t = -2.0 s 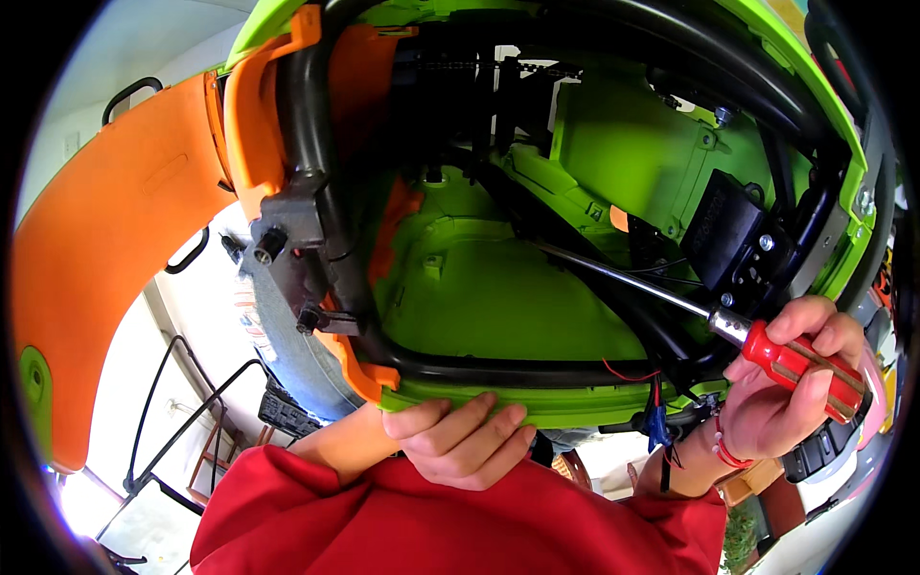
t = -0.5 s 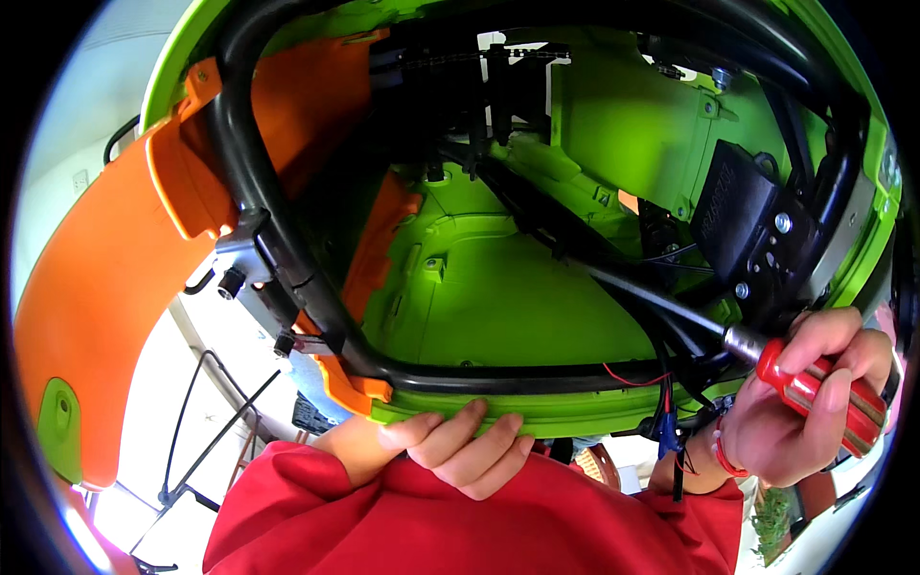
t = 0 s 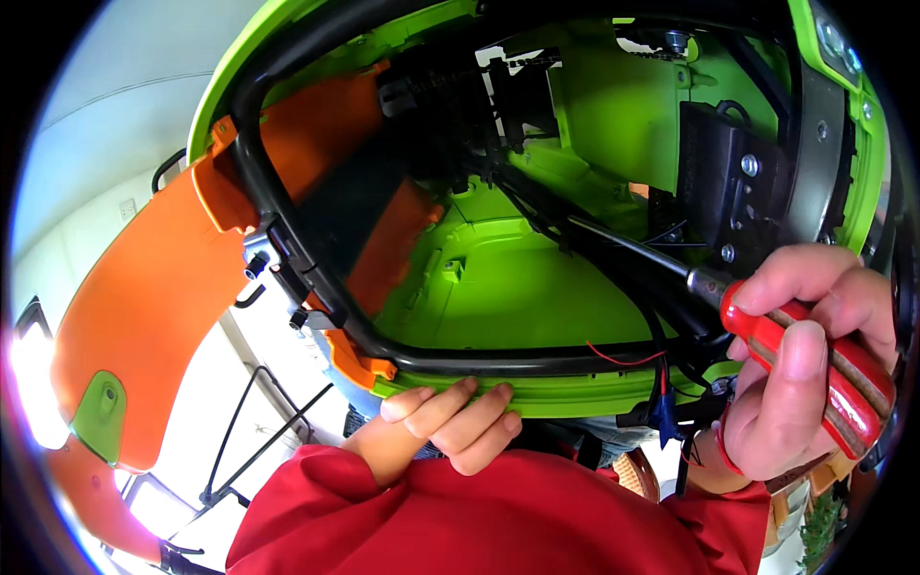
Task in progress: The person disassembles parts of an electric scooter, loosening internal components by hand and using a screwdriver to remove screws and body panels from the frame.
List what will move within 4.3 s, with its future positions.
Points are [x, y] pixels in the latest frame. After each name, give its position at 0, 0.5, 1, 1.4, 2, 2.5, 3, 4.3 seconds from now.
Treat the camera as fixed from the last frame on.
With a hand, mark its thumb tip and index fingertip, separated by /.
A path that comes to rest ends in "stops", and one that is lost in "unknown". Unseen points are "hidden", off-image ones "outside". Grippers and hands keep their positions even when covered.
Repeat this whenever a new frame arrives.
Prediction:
red-handled screwdriver: [713, 286] [714, 284] [718, 288] [682, 228] [572, 271] [494, 165] [456, 152] [445, 157]
left hand: [509, 414]/[499, 423] [508, 418]/[494, 423] [508, 414]/[496, 421] [504, 407]/[500, 413] [520, 354]/[525, 375] [532, 341]/[529, 370] [306, 318]/[255, 294] [297, 172]/[241, 141]
right hand: [815, 336]/[827, 300] [810, 322]/[816, 303] [788, 340]/[822, 287] [717, 349]/[776, 297] [651, 393]/[635, 299] [509, 194]/[534, 169] [493, 193]/[515, 175] [473, 217]/[472, 200]

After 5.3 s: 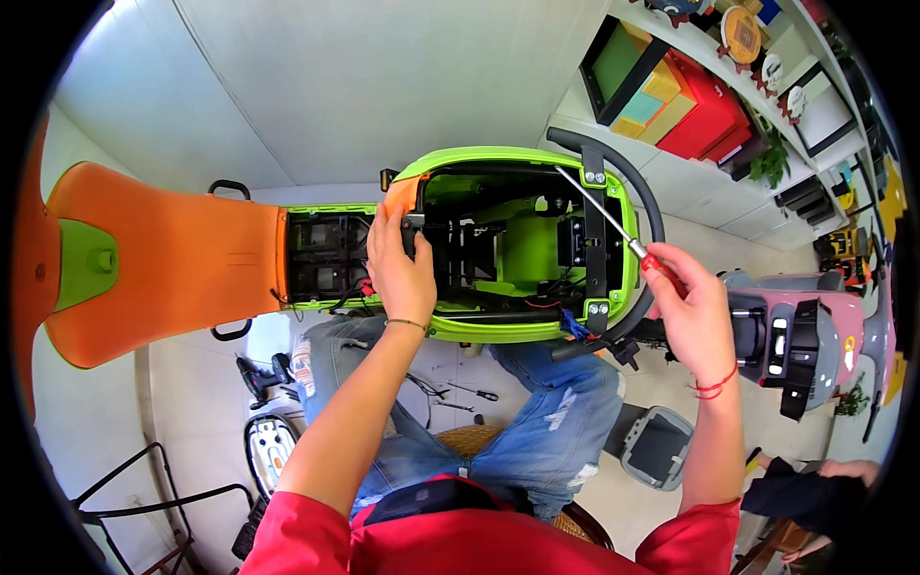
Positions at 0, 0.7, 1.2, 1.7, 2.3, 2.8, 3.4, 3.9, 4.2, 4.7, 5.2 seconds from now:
red-handled screwdriver: [632, 244] [615, 198] [581, 234] [581, 236] [589, 200] [711, 262] [714, 207] [705, 189] [710, 188] [709, 190] [708, 181]
left hand: [420, 237]/[397, 209] [419, 246]/[399, 214] [421, 247]/[401, 212] [413, 245]/[396, 213] [423, 255]/[405, 217] [412, 249]/[401, 215] [406, 245]/[393, 212] [403, 243]/[391, 210] [397, 238]/[385, 208] [395, 234]/[384, 210] [405, 238]/[390, 210]
right hand: [652, 273]/[649, 253] [638, 214]/[635, 206] [589, 276]/[595, 251] [590, 271]/[596, 250] [625, 220]/[619, 200] [741, 293]/[735, 269] [749, 209]/[753, 207] [736, 167]/[740, 181] [740, 162]/[746, 177] [742, 170]/[748, 180] [735, 153]/[742, 167]

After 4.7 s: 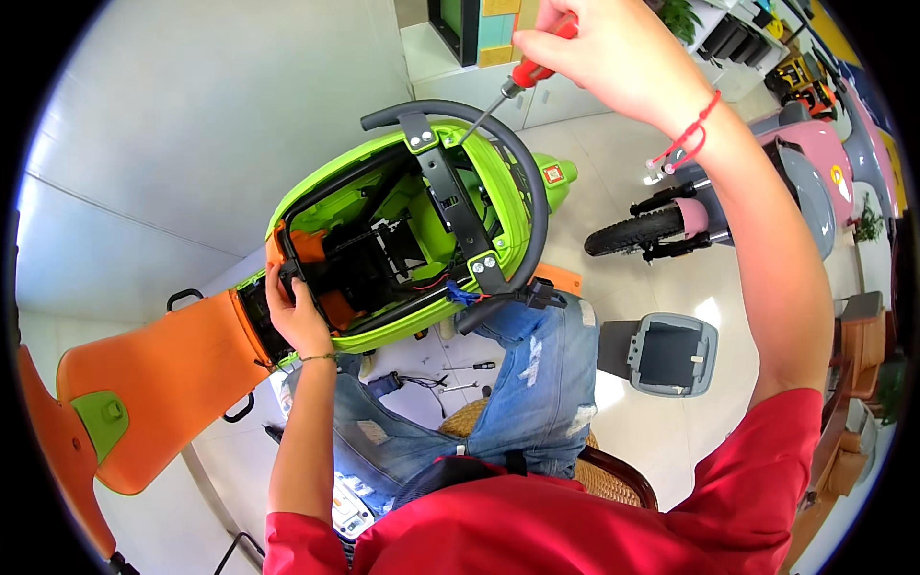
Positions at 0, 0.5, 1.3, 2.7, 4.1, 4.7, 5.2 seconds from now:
red-handled screwdriver: [510, 89] [502, 81] [496, 85] [475, 72] [500, 73] [478, 72] [512, 73]
right hand: [535, 41]/[562, 47] [514, 30]/[542, 37] [514, 37]/[550, 42] [498, 37]/[500, 28] [516, 23]/[542, 14] [495, 33]/[502, 9] [536, 23]/[554, 3]

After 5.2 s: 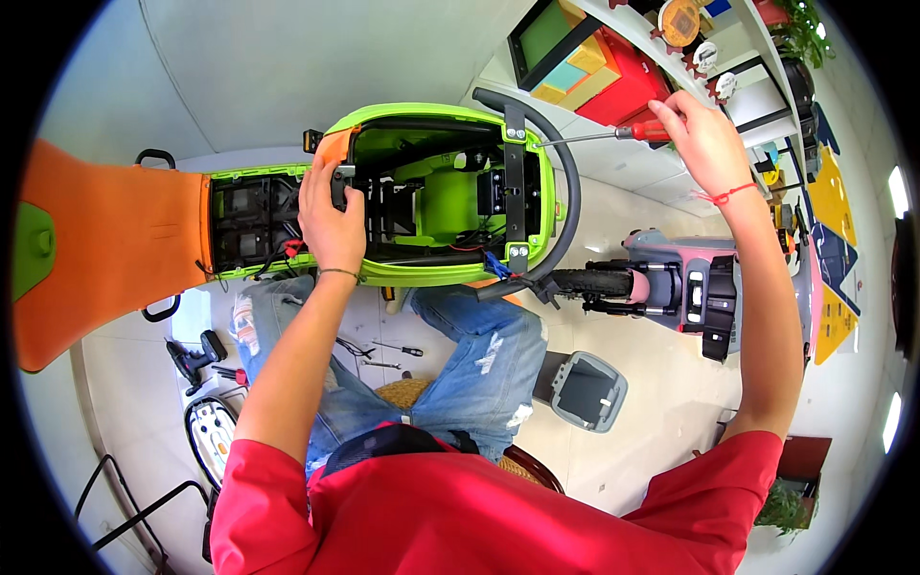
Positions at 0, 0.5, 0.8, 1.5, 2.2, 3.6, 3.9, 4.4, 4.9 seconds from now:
red-handled screwdriver: [620, 134] [624, 129] [621, 126] [639, 142] [635, 162] [627, 256] stops
small silver screw: hidden hidden hidden hidden hidden [544, 247] [543, 248] [542, 248] [524, 235]
left hand: [349, 190]/[333, 164] [364, 178]/[345, 151] [515, 160]/[515, 145] [526, 141]/[538, 134] [525, 142]/[532, 133] [372, 358]/[377, 362] [373, 355]/[379, 354] [377, 358]/[381, 356] [395, 364]/[402, 363]
right hand: [660, 119]/[672, 112] [656, 115]/[660, 117] [654, 116]/[654, 98] [657, 133]/[666, 128] [656, 163]/[663, 151] [668, 260]/[679, 253] [665, 257]/[677, 250] [666, 247]/[679, 250] [682, 272]/[682, 259]

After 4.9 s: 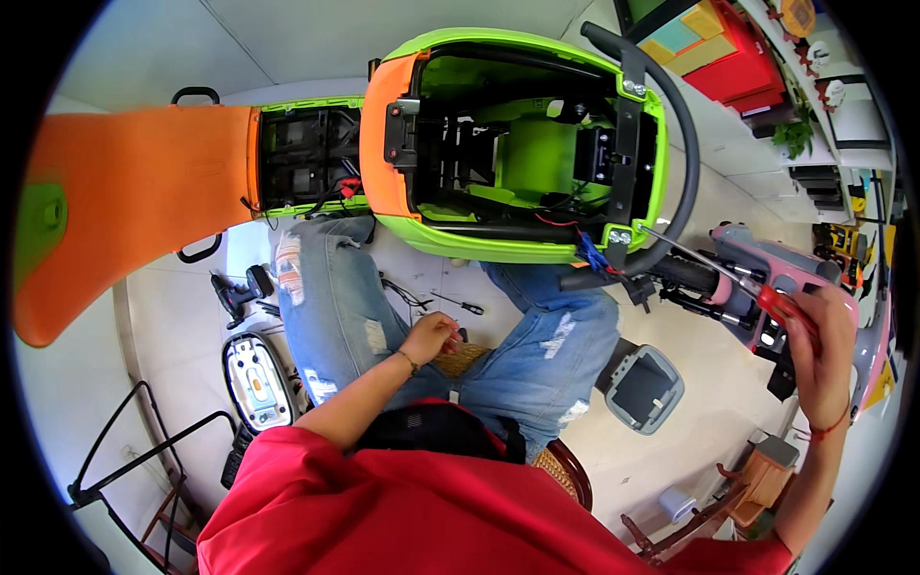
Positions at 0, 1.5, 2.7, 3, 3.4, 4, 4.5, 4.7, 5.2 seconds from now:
red-handled screwdriver: [745, 283] [755, 285] [755, 277] [761, 281] [757, 279] [768, 307] [778, 300] [784, 304] [764, 329]
small silver screw: [641, 227] [636, 232] [640, 234] [649, 238] [670, 240] hidden hidden hidden hidden
left hand: [454, 326]/[462, 326] [468, 320]/[467, 321] [465, 320]/[462, 320] [467, 327]/[465, 326] [532, 362]/[533, 358] [632, 225]/[631, 208] [622, 222]/[622, 208] [626, 226]/[624, 213] [630, 228]/[622, 215]
right hand: [801, 325]/[806, 309] [808, 323]/[803, 311] [807, 317]/[814, 283] [814, 317]/[817, 293] [792, 301]/[810, 272] [782, 312]/[807, 289] [783, 316]/[809, 290] [795, 321]/[823, 291] [799, 378]/[806, 360]

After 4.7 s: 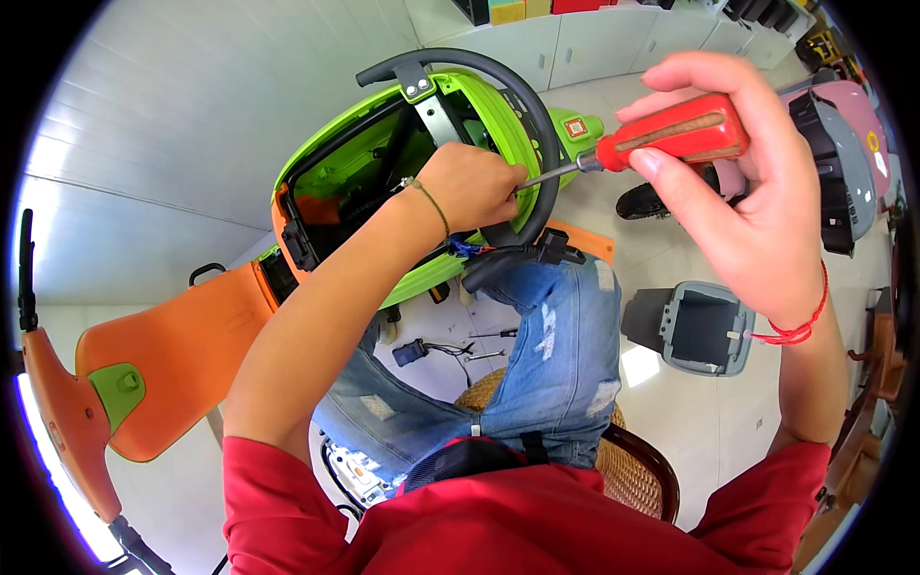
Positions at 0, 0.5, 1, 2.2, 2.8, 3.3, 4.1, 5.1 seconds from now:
red-handled screwdriver: [607, 155] [707, 195] [703, 279] [667, 292] [645, 366] [511, 112] [524, 107] [626, 167]
left hand: [505, 201]/[498, 191] [512, 199]/[497, 194] [397, 220]/[410, 233] [475, 364]/[477, 363] [456, 352]/[462, 344] [373, 373]/[377, 361] [382, 388]/[388, 380] [473, 174]/[488, 132]
right hand: [660, 158]/[656, 79] [798, 222]/[802, 188] [773, 303]/[770, 286] [695, 201]/[682, 213] [663, 281]/[664, 292] [497, 146]/[542, 89] [519, 145]/[545, 95] [598, 109]/[589, 119]

